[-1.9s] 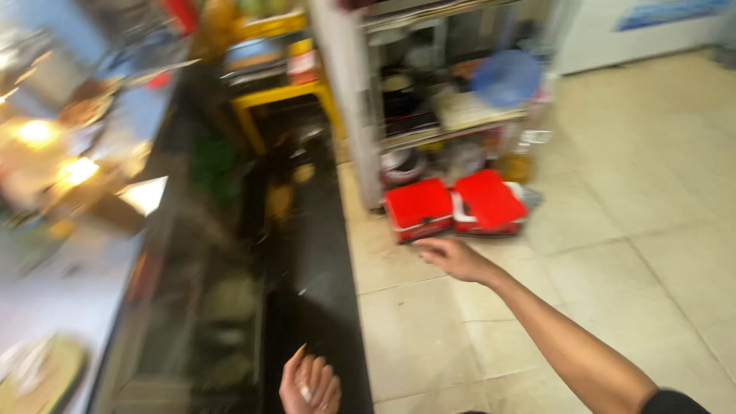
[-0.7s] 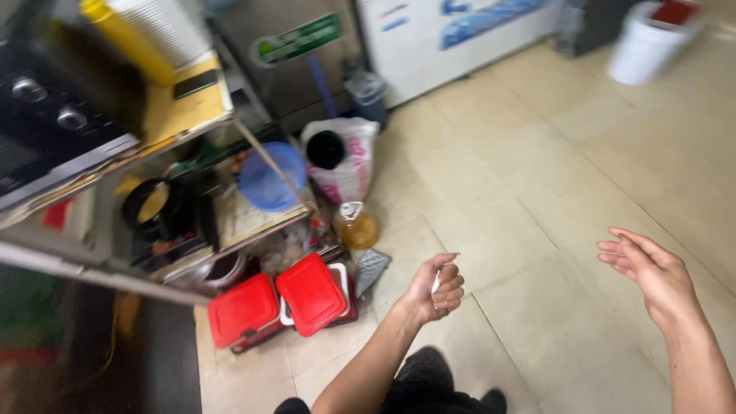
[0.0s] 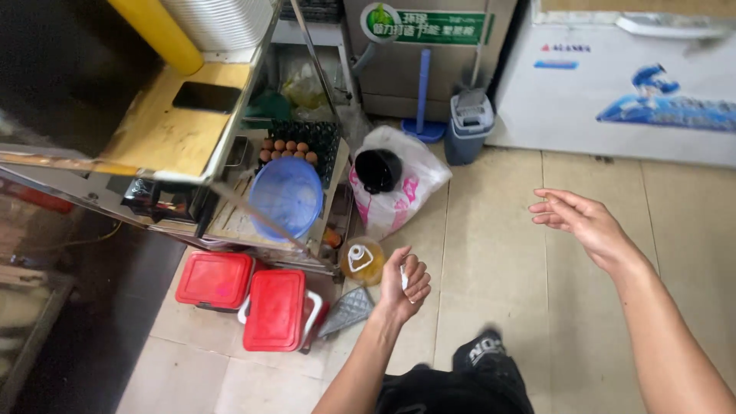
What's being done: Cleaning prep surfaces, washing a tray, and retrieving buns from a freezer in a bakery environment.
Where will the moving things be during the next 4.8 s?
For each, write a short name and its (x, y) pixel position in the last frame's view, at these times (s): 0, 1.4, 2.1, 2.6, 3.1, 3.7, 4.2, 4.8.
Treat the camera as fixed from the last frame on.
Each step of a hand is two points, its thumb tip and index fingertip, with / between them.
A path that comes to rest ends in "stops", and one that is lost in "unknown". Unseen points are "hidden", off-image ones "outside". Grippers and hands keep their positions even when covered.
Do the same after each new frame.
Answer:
clear plastic bag: hidden (326, 140) (324, 64) (418, 21) (454, 171) outside outside outside
small white scrap: (404, 277) hidden hidden (543, 160) (587, 283) outside outside hidden
right hand: (552, 200)/(538, 194) (357, 127)/(356, 128) (354, 65)/(359, 68) (416, 85)/(417, 91) (396, 215)/(400, 235) outside outside outside

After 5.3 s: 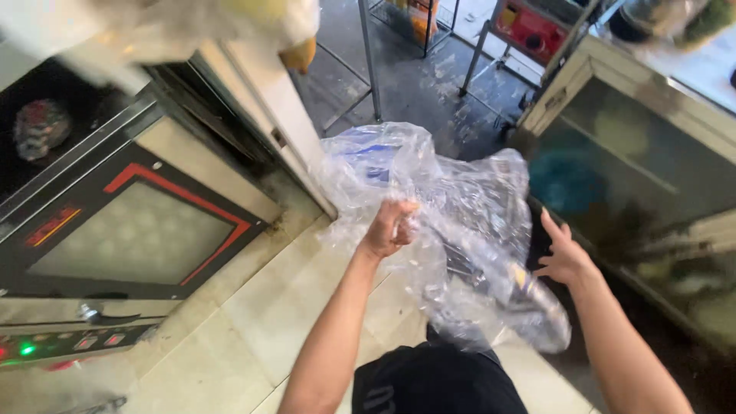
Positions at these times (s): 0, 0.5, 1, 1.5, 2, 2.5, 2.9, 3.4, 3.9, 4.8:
clear plastic bag: (443, 224) (411, 100) (364, 120) (357, 172) (348, 161) (355, 169) (344, 144) (356, 145) (355, 141) (354, 137)
small white scrap: hidden hidden (353, 160) (363, 182) (362, 177) hidden hidden hidden hidden hidden
left hand: (407, 205)/(406, 215) (358, 117)/(360, 126) (348, 153)/(353, 156) (358, 177)/(361, 179) (353, 173)/(356, 174) (353, 158)/(357, 163) (369, 147)/(366, 153) (346, 177)/(355, 183) (356, 141)/(344, 144) (354, 121)/(355, 125)
right hand: (544, 212)/(557, 222) (468, 63)/(459, 69) (382, 81)/(379, 92) (363, 155)/(364, 165) (362, 154)/(361, 145) (370, 166)/(367, 169) (361, 135)/(362, 136) (360, 73)/(353, 63) (373, 128)/(378, 133) (403, 100)/(405, 96)

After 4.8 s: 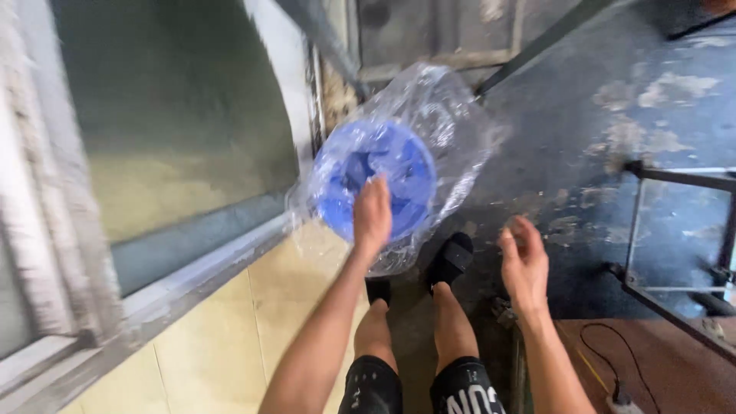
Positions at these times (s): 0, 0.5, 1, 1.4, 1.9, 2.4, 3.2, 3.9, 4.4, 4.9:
crumpled white tissue: hidden hidden outside outside outside outside outside (432, 358) hidden hidden
left hand: (386, 185)/(389, 180) outside unknown

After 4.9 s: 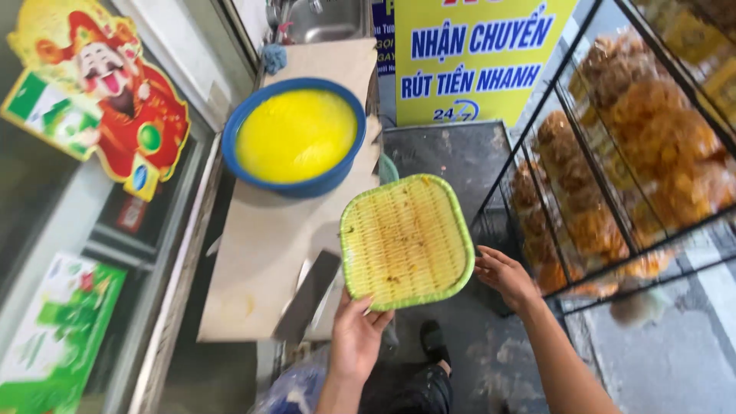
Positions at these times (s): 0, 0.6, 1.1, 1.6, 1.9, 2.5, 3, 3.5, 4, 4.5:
yellow-green woven-pattern tray: (406, 243) (416, 49) (340, 10) (328, 35) (326, 48) (326, 51) (328, 51) (332, 53) (326, 55) (327, 58)
left hand: (366, 299)/(362, 276) (405, 79)/(399, 73) (347, 23)/(334, 27) (336, 39)/(327, 47) (336, 54)/(328, 65) (330, 59)/(332, 66) (332, 59)/(333, 67) (330, 64)/(335, 70) (328, 73)/(331, 82) (290, 17)/(284, 19)
right hand: (486, 255)/(479, 248) (486, 100)/(478, 104) outside/(384, 1) outside outside outside/(300, 2) (311, 0)/(298, 3) (318, 0)/(306, 4) (319, 35)/(320, 43) (313, 50)/(315, 51)

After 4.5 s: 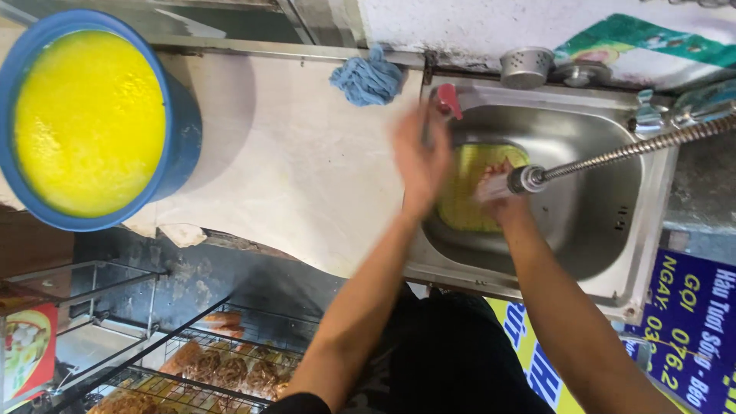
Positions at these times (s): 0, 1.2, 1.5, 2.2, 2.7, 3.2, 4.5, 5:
yellow-green woven-pattern tray: (477, 186) (507, 174) (475, 178) (471, 174) (487, 186) (475, 187) (473, 178) (449, 119)
blue dishcloth: (368, 78) (463, 150) (512, 164) (544, 190) (532, 215) stops
flexible metal faucet sprayer: (526, 179) (526, 179) (526, 179) (526, 179) (503, 161) (541, 168) (519, 178) (519, 178)
left hand: (439, 124)/(431, 108) (435, 155)/(469, 156) (451, 156)/(477, 159) (433, 161)/(452, 161) (461, 165)/(483, 172) (468, 191)/(464, 190) (456, 212)/(451, 180) (326, 237)/(314, 198)
right hand: (508, 161)/(500, 166) (456, 171)/(453, 147) (489, 187)/(497, 175) (528, 200)/(530, 184) (497, 181)/(495, 153) (529, 175)/(542, 148) (455, 274)/(477, 224) (441, 178)/(456, 162)

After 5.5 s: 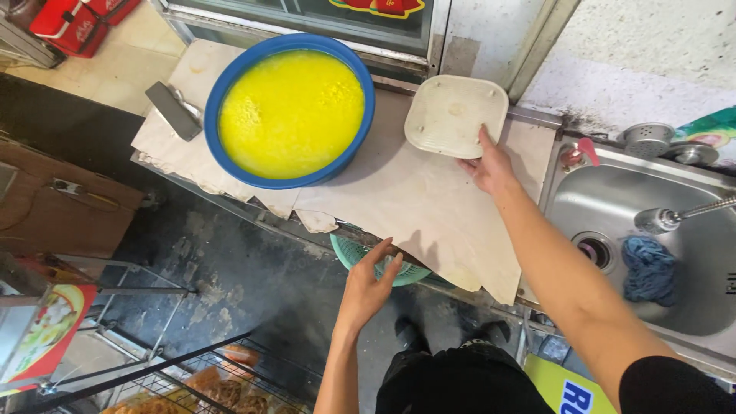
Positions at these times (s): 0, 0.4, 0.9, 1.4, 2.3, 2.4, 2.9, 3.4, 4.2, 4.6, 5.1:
yellow-green woven-pattern tray: (457, 116) (451, 120) (439, 126) (439, 126) hidden hidden hidden hidden hidden hidden hidden
left hand: (401, 257)/(390, 236) (410, 253)/(406, 235) (557, 237)/(570, 222) (487, 205)/(484, 191) outside outside outside outside outside outside outside
right hand: (480, 129)/(471, 133) (475, 149)/(475, 156) (562, 215)/(549, 215) unknown

